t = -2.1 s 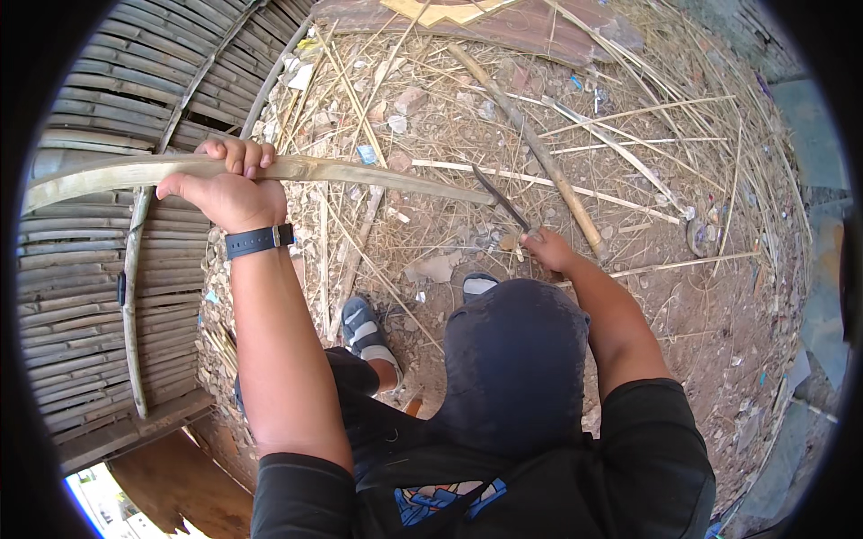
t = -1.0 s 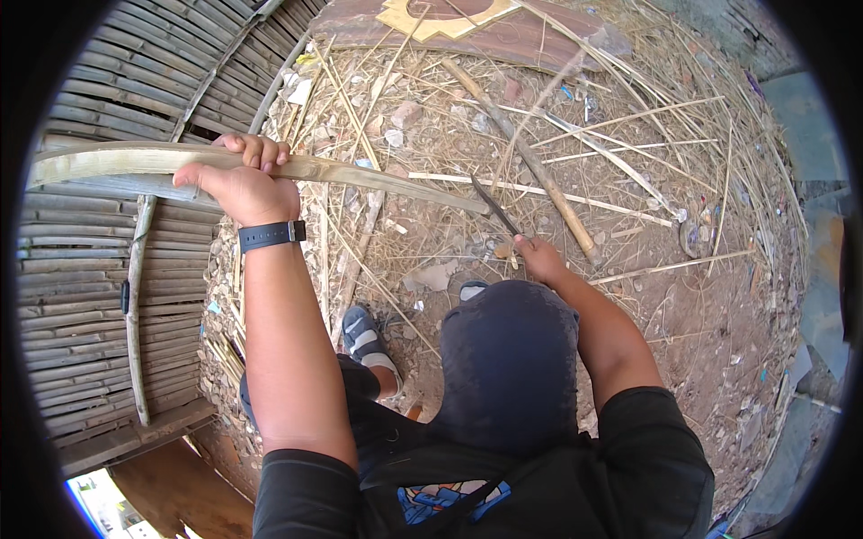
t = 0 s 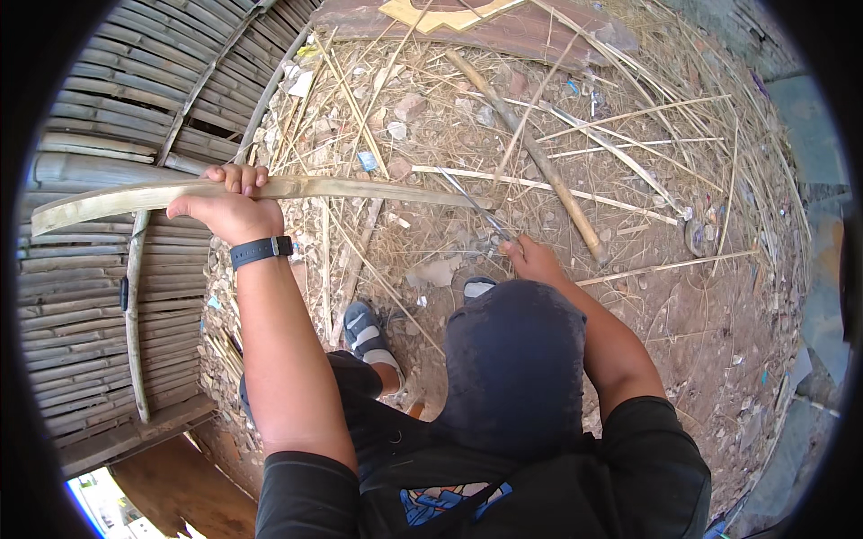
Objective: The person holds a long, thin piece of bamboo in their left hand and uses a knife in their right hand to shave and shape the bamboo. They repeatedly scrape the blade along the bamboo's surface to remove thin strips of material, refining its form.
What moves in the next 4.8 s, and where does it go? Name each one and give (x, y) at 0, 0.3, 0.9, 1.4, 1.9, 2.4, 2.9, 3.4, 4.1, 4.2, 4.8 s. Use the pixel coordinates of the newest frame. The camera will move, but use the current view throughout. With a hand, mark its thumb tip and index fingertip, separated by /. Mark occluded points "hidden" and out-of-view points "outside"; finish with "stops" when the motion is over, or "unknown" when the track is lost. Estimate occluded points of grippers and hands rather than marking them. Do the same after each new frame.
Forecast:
long bamboo strip: (330, 187) (333, 185) (260, 215) (235, 219) (238, 229) (264, 212) (254, 220) (215, 252) (194, 259) (196, 260) (208, 251)
machete with wooden handle: (485, 214) (516, 214) (552, 150) (266, 121) (251, 119) (247, 127) (234, 132) (240, 238) (292, 136) (255, 198) (322, 87)
left hand: (161, 218)/(219, 175) (161, 217)/(218, 175) (85, 362)/(95, 327) (129, 386)/(130, 358) (155, 354)/(154, 333) (155, 341)/(157, 322) (154, 347)/(153, 330) (133, 392)/(130, 364) (138, 409)/(131, 372) (136, 405)/(131, 368) (146, 369)/(142, 335)
right hand: (507, 246)/(519, 246) (533, 246)/(545, 252) (580, 203)/(588, 202) (285, 198)/(317, 165) (261, 204)/(282, 182) (275, 224)/(289, 205) (275, 240)/(288, 212) (309, 268)/(318, 222) (343, 197)/(360, 175) (323, 234)/(332, 208) (301, 160)/(317, 152)

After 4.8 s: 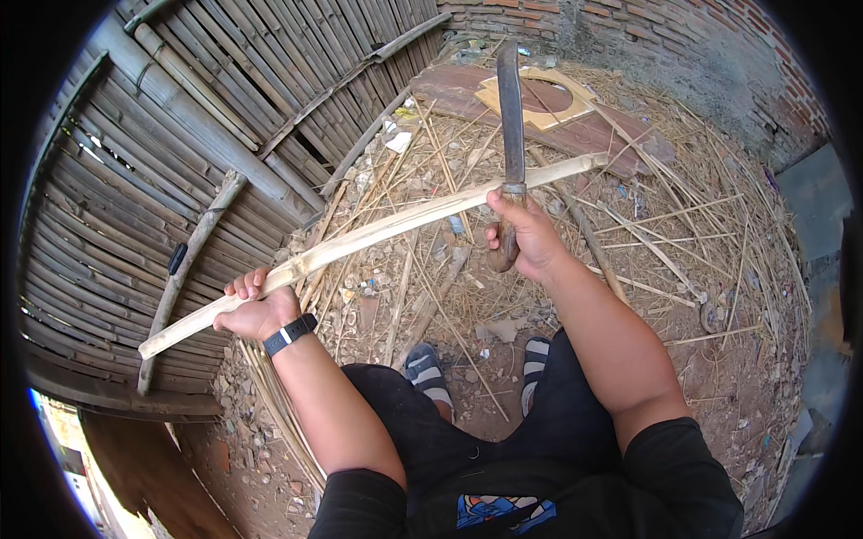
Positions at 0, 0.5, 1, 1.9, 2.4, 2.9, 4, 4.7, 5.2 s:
long bamboo strip: (371, 234) (447, 199) (518, 184) (396, 239) (393, 237) (391, 225) (397, 231) (389, 229) (374, 213)
machete with wooden handle: (514, 151) (606, 141) (557, 118) (433, 193) (445, 196) (453, 187) (453, 180) (511, 131) (485, 155)
left hand: (208, 329)/(229, 291) (205, 287)/(196, 328) (435, 279)/(424, 261) (380, 277)/(363, 290) (379, 274)/(354, 283) (366, 270)/(344, 281) (378, 291)/(355, 298) (366, 283)/(350, 287) (352, 261)/(330, 268)
right hand: (491, 193)/(487, 194) (558, 153)/(554, 164) (499, 197)/(498, 187) (494, 232)/(502, 216) (500, 235)/(513, 219) (518, 217)/(533, 203) (515, 214)/(521, 198) (539, 191)/(552, 184) (529, 211)/(542, 197)

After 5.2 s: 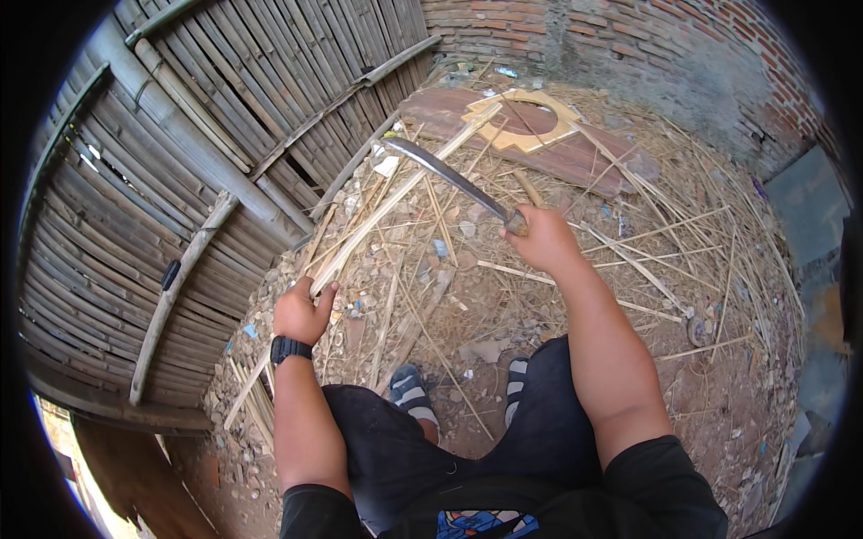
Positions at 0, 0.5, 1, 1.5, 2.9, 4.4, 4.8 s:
long bamboo strip: (356, 239) (347, 242) (371, 256) (382, 269) (376, 250) (363, 251) (377, 260)
machete with wooden handle: (461, 182) (449, 188) (432, 208) (411, 228) (451, 191) (497, 163) (479, 176)
left hand: (334, 285)/(314, 291) (322, 284)/(305, 286) (347, 294)/(339, 307) (372, 313)/(356, 313) (357, 315)/(344, 314) (345, 299)/(324, 304) (356, 308)/(332, 314)
right hand: (504, 235)/(517, 221) (499, 240)/(510, 226) (488, 248)/(495, 233) (470, 262)/(476, 244) (505, 231)/(512, 217) (531, 226)/(537, 213) (524, 228)/(531, 213)

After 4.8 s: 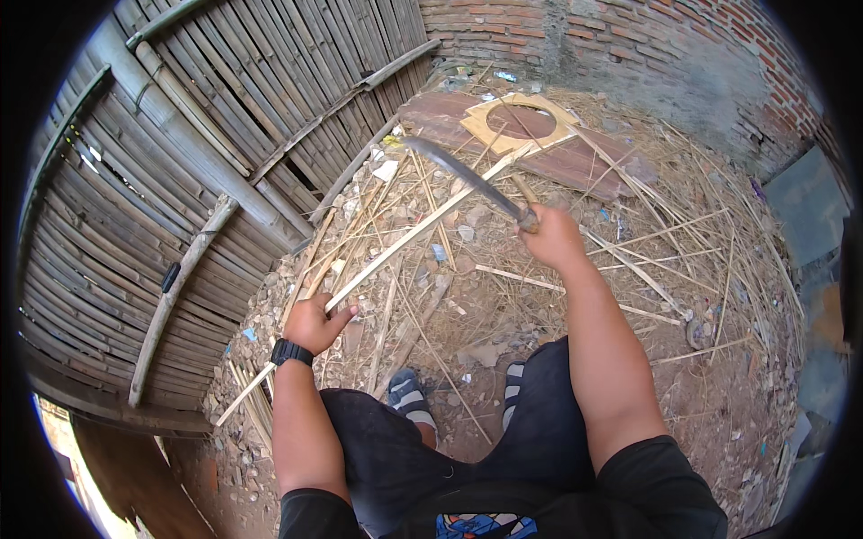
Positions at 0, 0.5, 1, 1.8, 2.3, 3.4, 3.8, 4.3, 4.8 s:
long bamboo strip: (375, 264) (385, 260) (373, 261) (383, 262) (378, 263) (364, 242) (375, 263) (381, 270) (384, 284)
machete with wooden handle: (476, 181) (500, 165) (480, 167) (487, 168) (444, 214) (445, 207) (406, 243) (397, 253) (407, 244)
left hand: (354, 312)/(331, 318) (354, 314)/(332, 321) (353, 314)/(339, 317) (367, 318)/(349, 322) (359, 315)/(336, 322) (351, 296)/(330, 293) (368, 319)/(354, 318) (371, 321)/(356, 319) (375, 328)/(359, 326)
right hand: (522, 232)/(529, 217) (527, 224)/(535, 213) (510, 230)/(528, 212) (509, 233)/(521, 213) (494, 261)/(500, 237) (497, 262)/(506, 247) (472, 264)/(479, 244) (468, 267)/(479, 247) (470, 275)/(482, 256)

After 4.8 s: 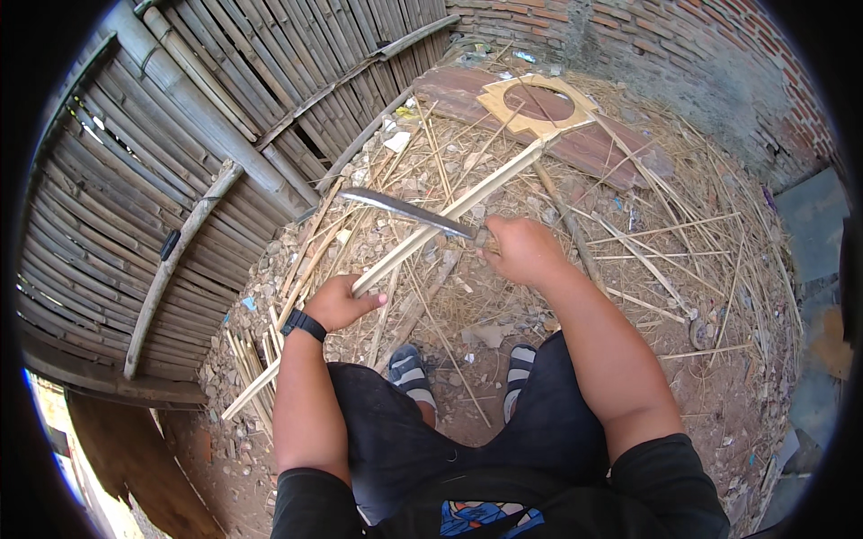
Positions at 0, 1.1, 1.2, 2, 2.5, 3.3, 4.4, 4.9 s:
long bamboo strip: (396, 256) (395, 229) (394, 232) (412, 219) (407, 248) (398, 231) (393, 234) (388, 233)
machete with wooden handle: (425, 216) (440, 186) (439, 191) (400, 226) (426, 217) (496, 145) (467, 190) (491, 167)
left hand: (384, 301)/(367, 298) (387, 282)/(356, 279) (387, 279)/(354, 276) (402, 279)/(373, 277) (397, 295)/(372, 294) (377, 296)/(362, 289) (372, 283)/(353, 281) (368, 280)/(346, 280)
right hand: (488, 253)/(501, 233) (497, 236)/(500, 220) (500, 234)/(503, 218) (478, 254)/(474, 236) (500, 247)/(496, 227) (538, 209)/(542, 196) (528, 226)/(530, 208) (547, 216)/(557, 202)

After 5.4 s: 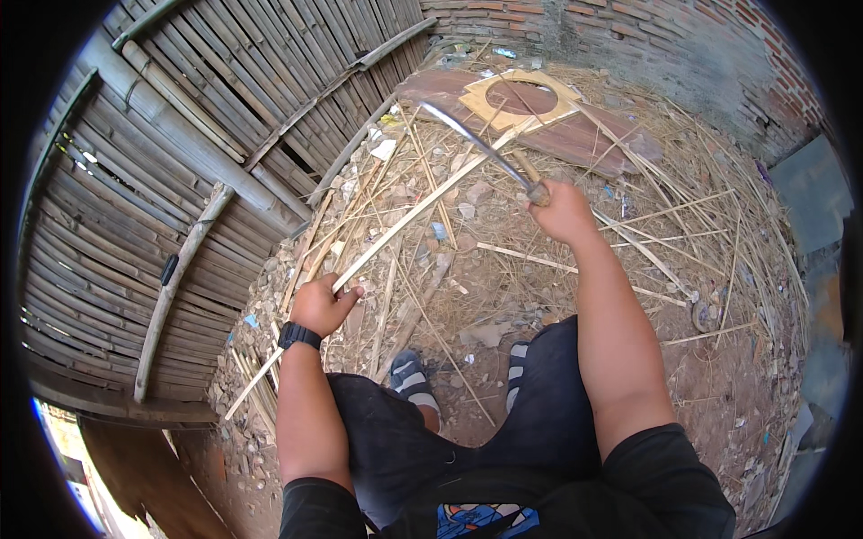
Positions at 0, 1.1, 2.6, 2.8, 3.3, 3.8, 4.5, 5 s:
long bamboo strip: (378, 245) (378, 238) (359, 223) (356, 220) (364, 229) (376, 233) (374, 241) (364, 235)
machete with wooden handle: (491, 152) (448, 191) (421, 210) (492, 133) (492, 131) (430, 175) (447, 166) (464, 146)
left hand: (360, 291)/(338, 298) (360, 287)/(337, 293) (338, 265)/(317, 272) (337, 265)/(315, 270) (346, 273)/(323, 280) (369, 293)/(345, 295) (366, 295)/(347, 300) (358, 294)/(335, 301)
right hand: (529, 209)/(536, 192) (497, 249)/(504, 222) (491, 237)/(503, 209) (525, 190)/(539, 170) (528, 189)/(538, 172) (493, 216)/(498, 200) (499, 216)/(503, 198) (507, 204)/(516, 187)

